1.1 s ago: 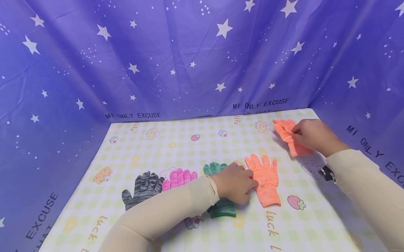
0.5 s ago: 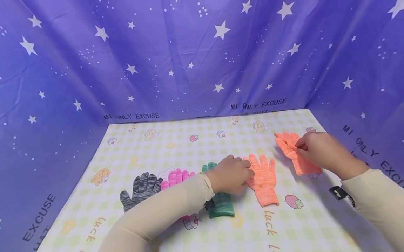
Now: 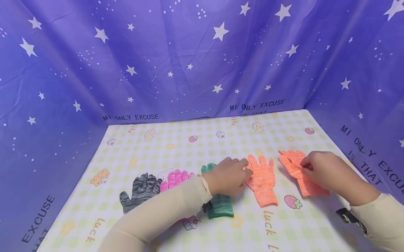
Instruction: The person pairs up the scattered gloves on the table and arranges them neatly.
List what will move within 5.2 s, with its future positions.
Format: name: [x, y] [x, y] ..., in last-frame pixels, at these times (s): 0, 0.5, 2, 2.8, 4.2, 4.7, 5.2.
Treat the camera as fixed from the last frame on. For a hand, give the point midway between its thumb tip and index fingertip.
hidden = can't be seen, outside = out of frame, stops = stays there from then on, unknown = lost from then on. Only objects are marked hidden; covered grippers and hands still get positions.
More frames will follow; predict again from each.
orange knit glove: [303, 172] [301, 179] [299, 179] [294, 172] [258, 180] stops
left hand: [251, 181] [258, 197] [253, 188] [241, 177] [240, 181] [248, 188] [247, 192]
right hand: [308, 170] [306, 176] [304, 179] [298, 169] [263, 179] [264, 181] [264, 177]

